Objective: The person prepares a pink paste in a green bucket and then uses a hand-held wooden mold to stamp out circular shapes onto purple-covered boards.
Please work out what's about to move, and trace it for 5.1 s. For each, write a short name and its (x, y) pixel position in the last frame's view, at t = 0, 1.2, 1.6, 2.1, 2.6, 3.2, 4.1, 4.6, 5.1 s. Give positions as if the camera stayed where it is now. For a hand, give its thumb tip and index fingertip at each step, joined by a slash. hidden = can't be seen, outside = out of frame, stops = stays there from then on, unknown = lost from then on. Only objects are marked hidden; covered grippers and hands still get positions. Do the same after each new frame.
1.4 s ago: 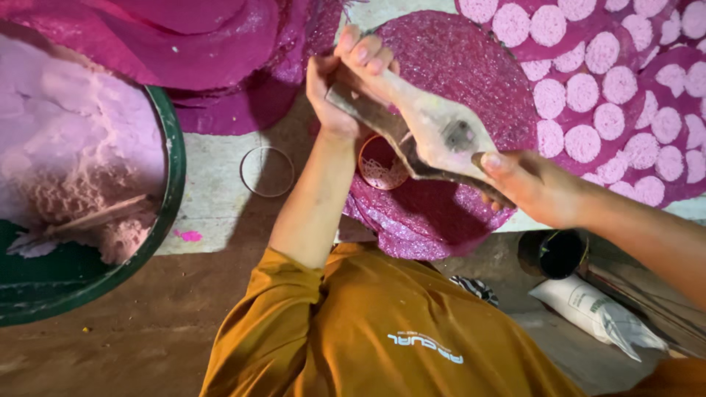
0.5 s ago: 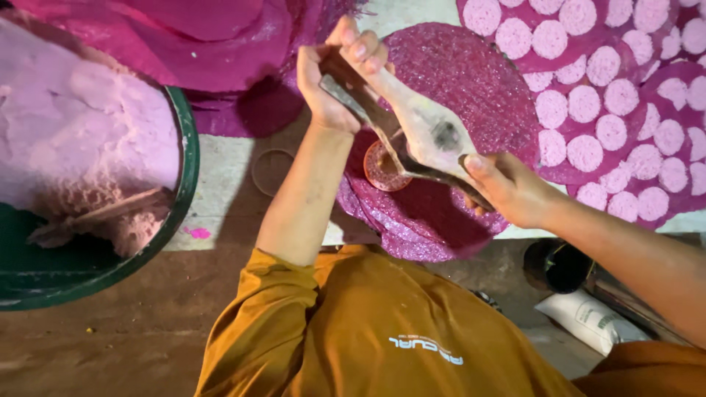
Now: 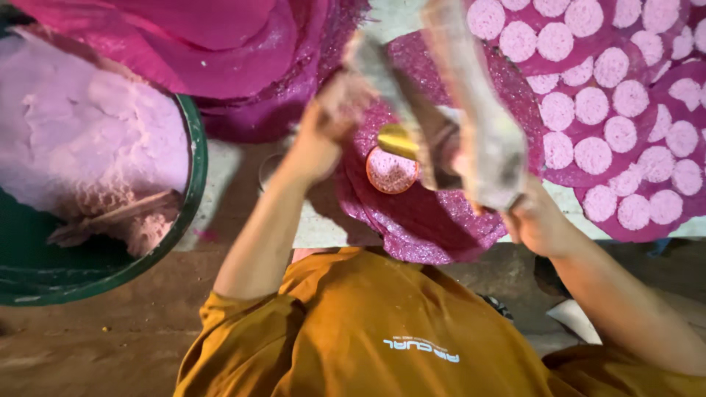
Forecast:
wooden dough press with brass tube: (458, 149) (450, 104) (405, 98) (410, 81) (413, 83) (422, 91) (578, 189) (615, 233) outside
orange ring mold: (392, 168) (392, 168) (392, 168) (392, 168) (392, 168) (392, 168) (384, 142) (408, 123) (430, 106)
left hand: (358, 110)/(372, 66) (337, 5)/(379, 17) (294, 27)/(320, 41) (319, 1)/(336, 18) (322, 11)/(337, 24) (348, 45)/(383, 69) (402, 164)/(384, 98) (514, 187)/(541, 85) outside/(490, 384)
right hand: (537, 200)/(471, 178) (489, 116)/(488, 163) (445, 108)/(453, 148) (447, 95)/(447, 105) (452, 97)/(456, 122) (462, 111)/(454, 132) (576, 240)/(524, 218) (598, 294)/(559, 263) outside/(585, 391)

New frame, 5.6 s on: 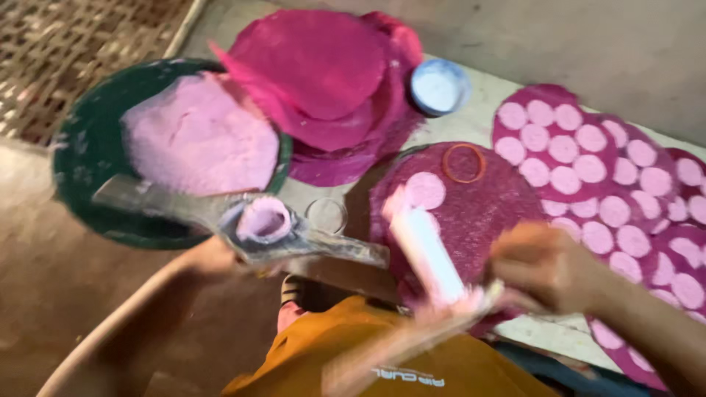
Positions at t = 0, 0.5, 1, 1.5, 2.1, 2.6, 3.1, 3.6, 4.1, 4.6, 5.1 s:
wooden dough press with brass tube: (276, 229) (64, 166) outside (111, 172) (24, 136) (65, 131) (75, 151) (48, 169) (80, 161) (79, 163) (68, 173)
flat wooden spatula: (212, 200) (240, 202) (259, 182) (295, 169) (234, 168) (243, 156) (244, 153) (289, 164) (181, 174) (206, 189) (218, 159)
left hand: (309, 271)/(323, 270) (112, 183)/(109, 175) outside (128, 181)/(103, 132) (67, 134)/(28, 106) (95, 146)/(39, 100) (76, 137)/(31, 86) (23, 139)/outside (67, 151)/(43, 132) (95, 162)/(31, 113) (91, 169)/(47, 123)
right hand: (480, 286)/(486, 279) (207, 191)/(188, 171) (202, 181)/(203, 179) (149, 186)/(114, 164) (189, 192)/(156, 165) (196, 178)/(183, 150) (154, 156)/(131, 134) (230, 171)/(214, 150) (102, 197)/(93, 182) (148, 191)/(135, 173) (138, 165)/(149, 151)

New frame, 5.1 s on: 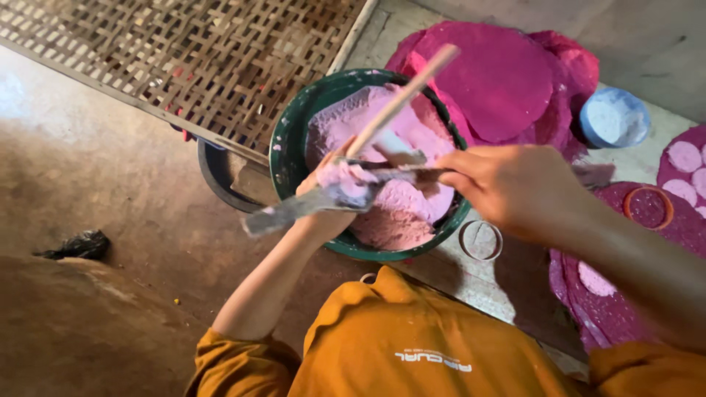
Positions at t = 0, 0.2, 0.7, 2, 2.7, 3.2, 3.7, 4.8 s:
wooden dough press with brass tube: (347, 182) (348, 180) (252, 138) outside outside outside outside (654, 200)
orange ring mold: (648, 208) (648, 208) (648, 208) (648, 208) (648, 208) (648, 208) (616, 205) (611, 214)
flat wooden spatula: (414, 171) (431, 178) (426, 195) (360, 189) stops
round board covered with purple mats: (642, 270) (642, 270) (642, 270) (642, 270) (608, 265) (678, 266) (683, 252) (683, 252)
left hand: (361, 179)/(345, 137) (361, 188)/(332, 133) (284, 160)/(278, 146) outside (552, 192)/(551, 188) (578, 246)/(590, 218) (595, 219)/(598, 219) (594, 127)/(610, 133)
right hand: (450, 186)/(445, 171) (442, 187)/(446, 180) (442, 214)/(432, 201) outside outside outside outside/(704, 305) (695, 223)/(676, 268)

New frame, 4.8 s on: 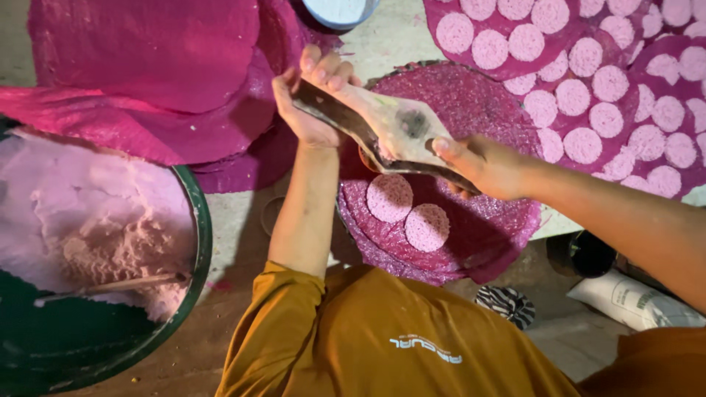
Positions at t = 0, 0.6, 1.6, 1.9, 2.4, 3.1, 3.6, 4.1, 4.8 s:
wooden dough press with brass tube: (395, 132) (396, 114) (413, 111) (436, 105) (537, 139) (467, 137) (413, 93) (417, 84) (474, 64)
orange ring mold: (375, 154) (375, 154) (375, 154) (375, 154) (389, 152) (412, 123) stops
left hand: (286, 74)/(307, 74) (300, 42)/(316, 47) (322, 53)/(374, 82) (358, 127)/(345, 105) (401, 173)/(382, 110) (401, 57)/(431, 46) (330, 23)/(340, 43) (341, 22)/(348, 41) (374, 38)/(405, 42)
right hand: (441, 140)/(453, 185) (434, 134)/(448, 165) (454, 137)/(459, 168) (468, 137)/(463, 165) (570, 186)/(507, 175) (512, 160)/(481, 194) (450, 105)/(459, 133) (454, 97)/(460, 104) (510, 88)/(503, 115)

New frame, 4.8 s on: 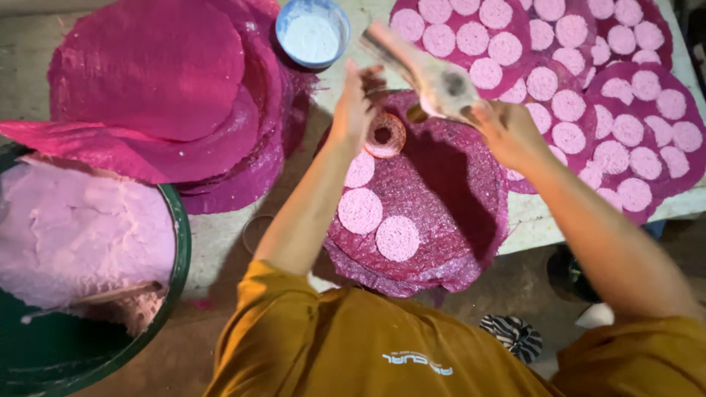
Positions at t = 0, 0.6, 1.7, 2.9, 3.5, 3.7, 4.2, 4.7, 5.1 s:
wooden dough press with brass tube: (441, 86) (512, 153) outside (18, 381) outside outside outside outside outside
orange ring mold: (383, 135) (384, 147) (400, 139) stops
flat wooden spatula: (94, 300) (94, 300) (94, 300) hidden (72, 320) (75, 303) (28, 255) (94, 281) (110, 306)
left hand: (352, 68)/(380, 70) (382, 183)/(396, 156) outside/(394, 371) outside/(42, 386) outside outside outside outside outside
right hand: (474, 104)/(473, 129) (542, 191)/(495, 204) outside/(479, 388) outside (116, 334)/(77, 331) (112, 303)/(81, 294) (14, 273)/outside (105, 281)/(93, 278) (111, 307)/(125, 296)

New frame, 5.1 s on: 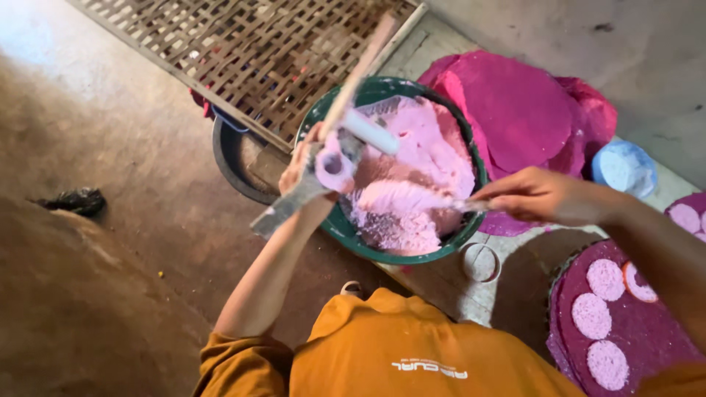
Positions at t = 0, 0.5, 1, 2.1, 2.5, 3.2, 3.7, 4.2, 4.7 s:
wooden dough press with brass tube: (331, 157) (387, 189) (395, 183) (398, 158) (357, 141) (353, 129) (458, 193) (635, 351) outside
flat wooden spatula: (455, 204) (506, 197) (509, 204) (516, 196) (431, 145) (401, 198) (470, 238) stops
left hand: (348, 167)/(332, 140) (395, 189)/(404, 173) (391, 163)/(405, 168) (406, 171)/(403, 117) (375, 145)/(359, 108) (368, 136)/(361, 105) (435, 242)/(443, 230) (587, 343)/(592, 317) (676, 366)/(689, 352)
right hand: (492, 208)/(472, 207) (438, 208)/(438, 196) (443, 211)/(443, 206) (437, 187)/(436, 175) (475, 194)/(452, 152) (414, 219)/(410, 193) (558, 198)/(577, 140) outside outside/(676, 363)

